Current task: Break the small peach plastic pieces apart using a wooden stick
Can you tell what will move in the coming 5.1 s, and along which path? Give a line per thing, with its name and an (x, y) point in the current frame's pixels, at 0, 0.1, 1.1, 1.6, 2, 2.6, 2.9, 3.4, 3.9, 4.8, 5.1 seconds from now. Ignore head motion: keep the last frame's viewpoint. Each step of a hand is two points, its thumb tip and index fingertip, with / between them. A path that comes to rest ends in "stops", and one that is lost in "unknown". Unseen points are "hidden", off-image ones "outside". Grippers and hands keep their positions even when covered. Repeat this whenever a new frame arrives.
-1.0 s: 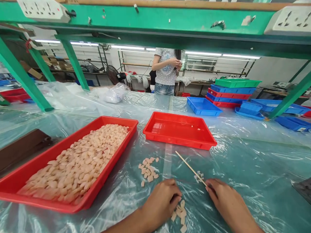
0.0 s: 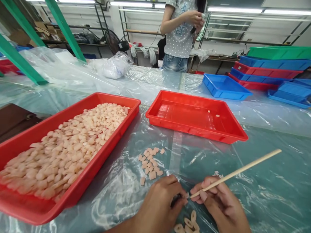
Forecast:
thin wooden stick: (235, 173) (234, 173) (251, 198) (249, 169) (233, 175) (255, 173) (274, 181) outside (293, 231) outside outside
small peach plastic piece: (187, 195) (187, 196) hidden hidden (182, 193) (197, 200) (209, 209) (206, 202) (204, 212) (202, 201) (202, 199)
left hand: (184, 199)/(190, 201) (183, 197)/(191, 200) (184, 197)/(188, 203) (187, 199)/(184, 197) (183, 189)/(189, 185) (197, 192)/(200, 188) (216, 216)/(210, 197) (215, 211)/(209, 183) (217, 213)/(212, 188) (204, 196)/(207, 186) (206, 199)/(206, 186)
right hand: (201, 189)/(201, 188) (201, 189)/(201, 189) (193, 199)/(189, 202) (213, 177)/(211, 175) (207, 186)/(204, 182) (223, 178)/(218, 176) (225, 188)/(218, 187) (209, 199)/(197, 194) (200, 201)/(198, 202) (202, 195)/(195, 196) (199, 197)/(196, 198)

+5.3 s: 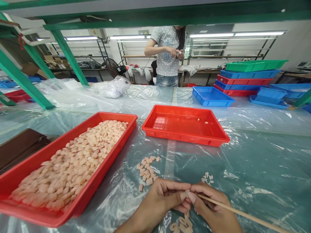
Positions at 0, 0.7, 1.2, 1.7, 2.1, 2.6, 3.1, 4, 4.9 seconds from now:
thin wooden stick: (242, 214) (249, 211) (231, 215) (227, 203) (225, 201) (218, 201) (255, 185) (235, 185) (240, 192)
left hand: (192, 194)/(193, 184) (193, 193)/(194, 185) (194, 198)/(193, 194) (194, 200)/(192, 193) (194, 201)/(192, 198) (159, 181)/(168, 177) (164, 179)/(169, 184) (179, 194)/(185, 187) (180, 194)/(185, 185)
right hand: (187, 192)/(186, 195) (187, 193)/(185, 193) (192, 193)/(187, 200) (215, 174)/(207, 176) (208, 177)/(199, 173) (204, 183)/(196, 177) (208, 179)/(199, 182) (192, 186)/(190, 200) (191, 189)/(187, 199)

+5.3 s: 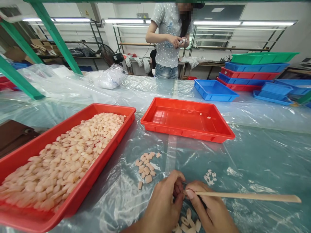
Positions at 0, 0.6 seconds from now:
thin wooden stick: (242, 195) (218, 196)
left hand: (180, 192)/(187, 186) (183, 190)/(192, 180)
right hand: (189, 191)/(183, 198) (201, 182)/(192, 183)

